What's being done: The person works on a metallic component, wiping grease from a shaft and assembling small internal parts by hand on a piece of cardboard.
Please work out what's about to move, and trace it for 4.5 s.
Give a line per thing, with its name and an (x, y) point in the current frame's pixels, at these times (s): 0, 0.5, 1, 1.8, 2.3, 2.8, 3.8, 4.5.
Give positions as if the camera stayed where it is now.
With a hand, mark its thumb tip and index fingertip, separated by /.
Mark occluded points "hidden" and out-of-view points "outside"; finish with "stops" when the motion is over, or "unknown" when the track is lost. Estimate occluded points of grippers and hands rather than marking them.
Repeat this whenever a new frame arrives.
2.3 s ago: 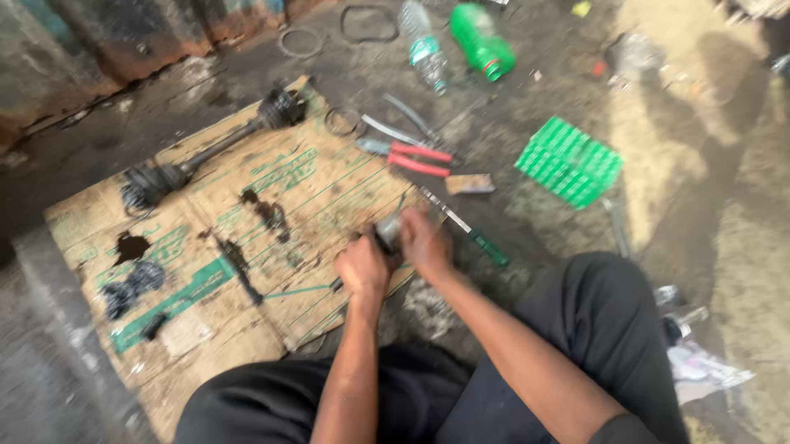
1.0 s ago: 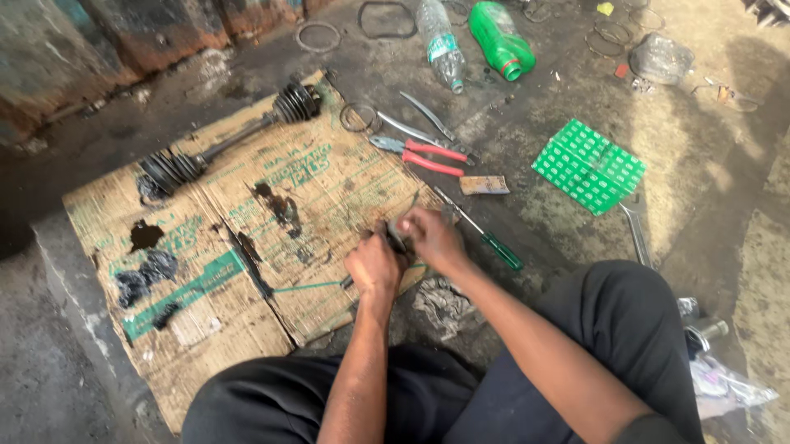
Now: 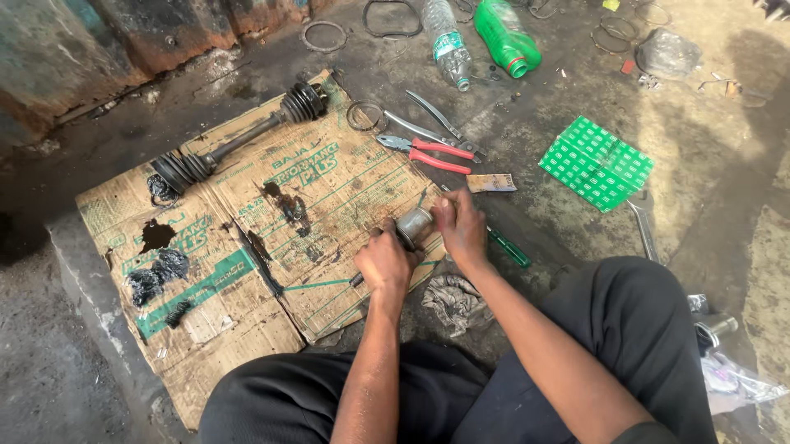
left hand: (422, 254)/(387, 222) (408, 245)/(391, 232) (413, 243)/(391, 227) (422, 253)/(392, 242) (425, 250)/(393, 240) (426, 247)/(394, 246) (425, 248)/(395, 250) (424, 244)/(391, 243)
right hand: (440, 202)/(443, 203) (418, 218)/(416, 216) (410, 214)/(412, 213) (413, 212)/(416, 212) (420, 216)/(421, 211) (414, 223)/(416, 216) (415, 223)/(420, 222) (406, 220)/(410, 222)

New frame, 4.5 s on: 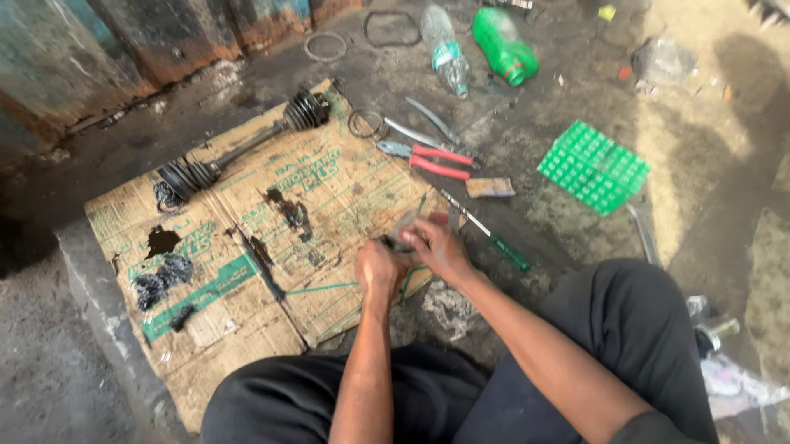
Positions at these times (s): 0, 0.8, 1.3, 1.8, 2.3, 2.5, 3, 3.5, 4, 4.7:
left hand: (421, 251)/(390, 250) (419, 253)/(393, 251) (420, 257)/(391, 253) (421, 259)/(395, 253) (426, 247)/(386, 247) (428, 248)/(382, 244) (391, 257)/(385, 242) (402, 268)/(384, 216) (412, 280)/(383, 221) (422, 283)/(391, 216)
right hand: (404, 228)/(408, 229) (409, 224)/(414, 224) (411, 228)/(413, 228) (420, 224)/(422, 229) (438, 209)/(447, 208) (435, 221)/(441, 217) (412, 216)/(415, 213) (417, 232)/(422, 228) (413, 244)/(421, 238) (413, 253)/(417, 247)

